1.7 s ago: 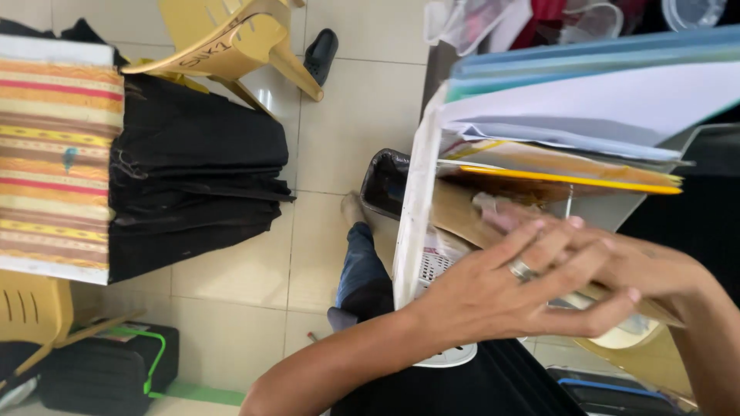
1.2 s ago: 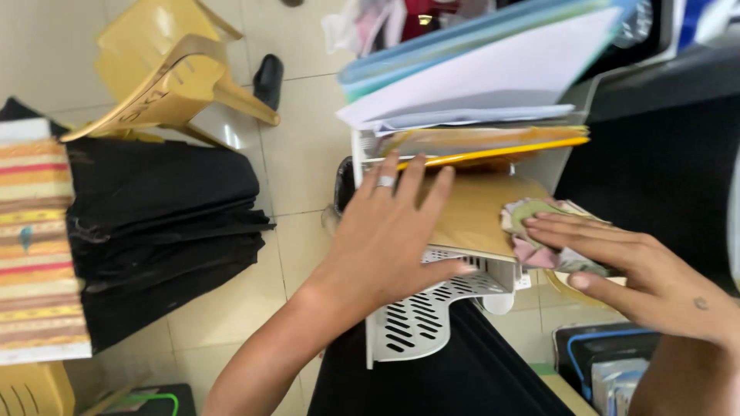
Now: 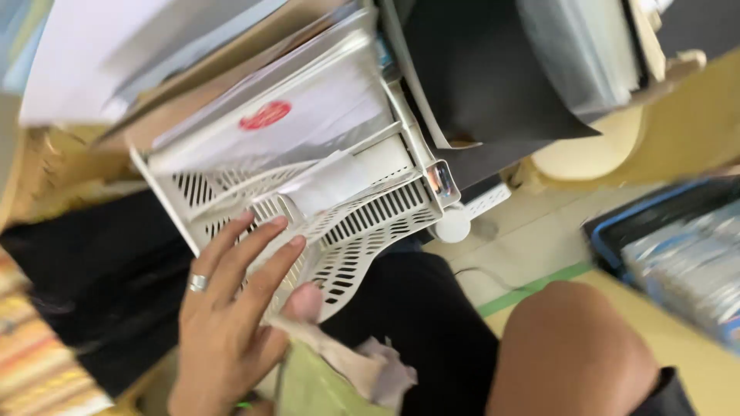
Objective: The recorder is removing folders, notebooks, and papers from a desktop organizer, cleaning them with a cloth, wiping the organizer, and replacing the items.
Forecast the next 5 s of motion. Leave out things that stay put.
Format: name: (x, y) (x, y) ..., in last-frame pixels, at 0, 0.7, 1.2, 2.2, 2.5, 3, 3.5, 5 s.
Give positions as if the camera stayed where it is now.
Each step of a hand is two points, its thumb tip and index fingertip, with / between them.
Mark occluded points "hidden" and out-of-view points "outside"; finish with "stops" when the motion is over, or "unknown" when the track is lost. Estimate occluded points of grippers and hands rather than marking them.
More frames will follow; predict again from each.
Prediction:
green and pink cloth: (341, 372) outside outside outside outside outside outside outside
left hand: (299, 292)/(286, 243) outside outside outside outside outside outside outside
right hand: outside/(390, 405) outside outside outside outside outside outside outside

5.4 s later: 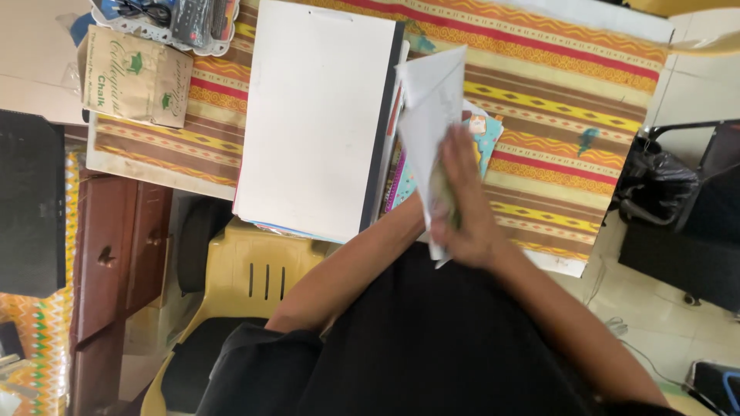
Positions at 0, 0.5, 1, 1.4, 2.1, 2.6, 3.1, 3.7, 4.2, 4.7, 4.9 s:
green and pink cloth: (442, 194) (551, 205) (610, 216) (636, 205) (514, 200) (597, 211) (538, 238) (525, 232) (510, 229) (550, 195) (499, 238)
stack of white papers: (432, 144) (550, 156) (622, 194) (646, 119) stops
teal cat-pattern notebook: (480, 144) (480, 144) (480, 144) (480, 144) (517, 166) (563, 160) (705, 197) outside outside (733, 227) outside
left hand: (455, 141)/(465, 117) (479, 158)/(459, 130) (535, 211)/(519, 172) (519, 197)/(502, 148) (435, 185)/(398, 148) (444, 195)/(441, 156) (450, 163)/(521, 180) (458, 159)/(519, 164) (481, 165)/(533, 168) (486, 187)/(536, 190) (471, 163)/(525, 162)
right hand: (427, 222)/(443, 145) (515, 198)/(531, 179) (582, 209)/(594, 200) (632, 194)/(647, 183) (511, 204)/(522, 181) (609, 218)/(594, 179) (501, 265)/(493, 233) (491, 262)/(493, 211) (477, 258)/(481, 205) (534, 215)/(582, 152) (488, 262)/(509, 190)

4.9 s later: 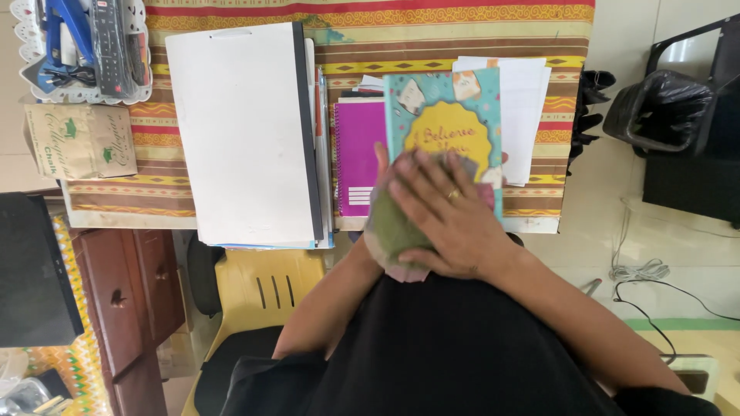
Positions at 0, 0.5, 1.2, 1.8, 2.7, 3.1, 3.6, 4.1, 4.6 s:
green and pink cloth: (407, 220) (440, 161) (544, 199) (503, 208) (470, 199) (492, 145) (474, 192) (423, 215) (524, 213)
teal cat-pattern notebook: (445, 144) (457, 175) (476, 127) (475, 151) (467, 153) (473, 221) (453, 161) (415, 141) (494, 133)
left hand: (381, 150)/(442, 134) (397, 158)/(451, 140) (373, 126)/(404, 114) (409, 131)/(469, 128) (406, 137)/(463, 137) (427, 173)/(458, 172) (390, 141)/(447, 138) (390, 142)/(432, 127) (466, 163)/(448, 120)
right hand: (403, 246)/(405, 170) (422, 188)/(452, 106) (525, 193)/(527, 177) (490, 252)/(489, 187) (430, 245)/(424, 199) (435, 205)/(449, 136) (432, 235)/(427, 186) (410, 237)/(424, 156) (523, 180)/(526, 165)

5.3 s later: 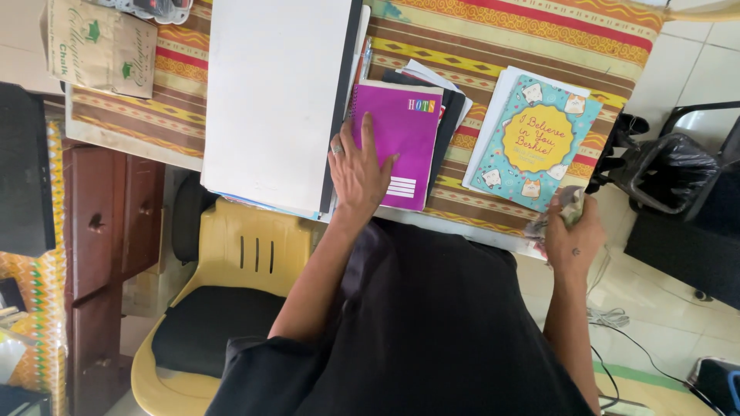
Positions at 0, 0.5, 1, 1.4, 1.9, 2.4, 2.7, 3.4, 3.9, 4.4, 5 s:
green and pink cloth: (562, 210) (496, 206) (473, 208) (528, 206) (658, 223) (515, 201) (538, 172) (513, 154) (548, 207) (560, 216) (500, 212)
purple spiral notebook: (395, 147) (407, 153) (426, 174) (465, 151) (517, 178) (532, 163) (528, 175) (489, 184) (518, 145) (487, 171) (494, 171)
left hand: (395, 160)/(366, 115) (394, 156)/(353, 110) (404, 157)/(381, 129) (396, 149)/(426, 128) (504, 163)/(551, 159) (512, 174)/(542, 179) (522, 151)/(562, 138) (491, 137)/(529, 120) (475, 114)/(451, 74) (476, 145)/(527, 167) (474, 139)/(527, 147)
right hand: (555, 199)/(572, 195) (485, 200)/(498, 189) (449, 207)/(462, 178) (494, 210)/(505, 184) (665, 225)/(658, 203) (479, 229)/(477, 190) (497, 191)/(520, 144) (477, 184)/(532, 111) (520, 208)/(540, 175) (554, 215)/(555, 194) (472, 233)/(480, 187)

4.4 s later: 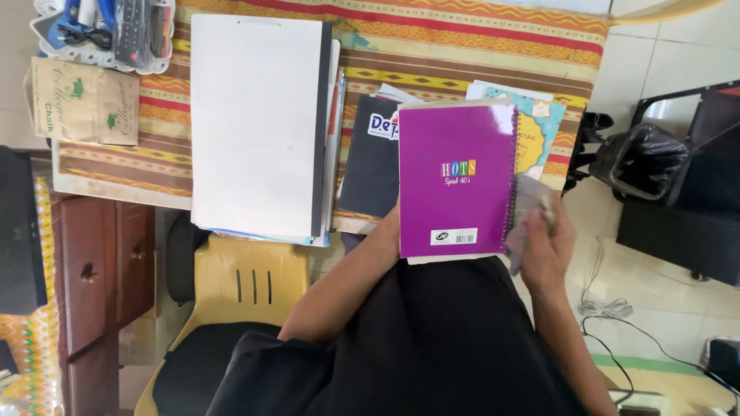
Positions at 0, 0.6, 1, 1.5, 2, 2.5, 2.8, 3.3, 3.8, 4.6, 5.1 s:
green and pink cloth: (532, 214) (474, 216) (468, 213) (454, 206) (453, 168) (464, 177) (537, 195) (562, 174) (596, 168) (535, 190) (523, 201)
purple spiral notebook: (456, 179) (464, 183) (470, 185) (476, 188) (464, 212) (499, 191) (544, 165) (555, 156) (552, 142) stops
black DepED notebook: (372, 156) (372, 156) (372, 156) (372, 156) (372, 156) (372, 156) (372, 156) (372, 156) (406, 150) (412, 163) (473, 177)
left hand: (443, 156)/(493, 172) (442, 150)/(492, 153) (444, 153)/(494, 154) (450, 178)/(483, 153) (443, 166)/(473, 142) (459, 175)/(477, 145) (480, 151)/(462, 117) (480, 170)/(465, 136) (385, 165)/(355, 126) (396, 172)/(375, 139) (416, 148)/(458, 147)
right hand: (526, 214)/(525, 193) (452, 239)/(452, 195) (441, 222)/(457, 171) (437, 209)/(467, 152) (438, 192)/(474, 130) (435, 215)/(489, 131) (513, 202)/(534, 177) (538, 179)/(554, 162) (573, 172)/(605, 161) (518, 198)/(539, 178) (489, 206)/(499, 167)

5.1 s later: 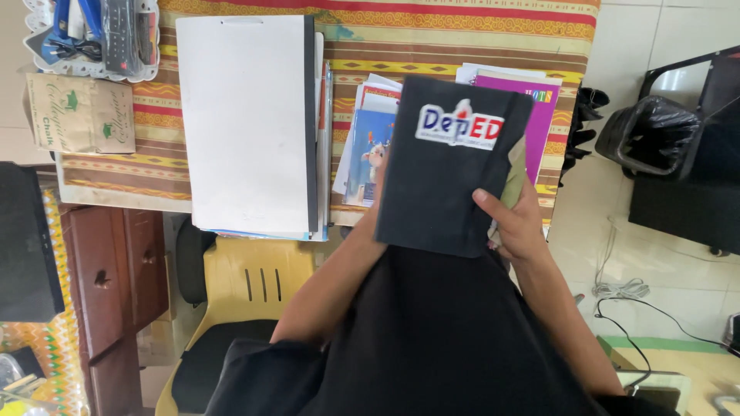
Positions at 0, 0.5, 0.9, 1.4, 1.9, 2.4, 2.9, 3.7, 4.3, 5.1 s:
green and pink cloth: (512, 185) (470, 191) (475, 134) (474, 138) (431, 181) (426, 171) (556, 166) (506, 173) (490, 183) (589, 151)
black DepED notebook: (451, 165) (440, 160) (450, 170) (440, 166) (438, 150) (442, 134) (484, 149) (489, 150) (478, 149) (495, 179)
left hand: (400, 139)/(442, 134) (430, 149)/(471, 144) (450, 150)/(474, 110) (458, 164)/(477, 102) (409, 119)/(455, 105) (435, 135)/(447, 96) (433, 131)/(425, 102) (443, 143)/(438, 114) (434, 145)/(441, 119) (461, 169)/(481, 171)
right hand: (477, 192)/(487, 152) (469, 219)/(479, 168) (438, 185)/(463, 116) (442, 196)/(452, 130) (411, 231)/(399, 182) (405, 216)/(431, 139) (521, 183)/(539, 140) (478, 206)/(495, 157) (463, 224)/(465, 179) (594, 136)/(606, 118)

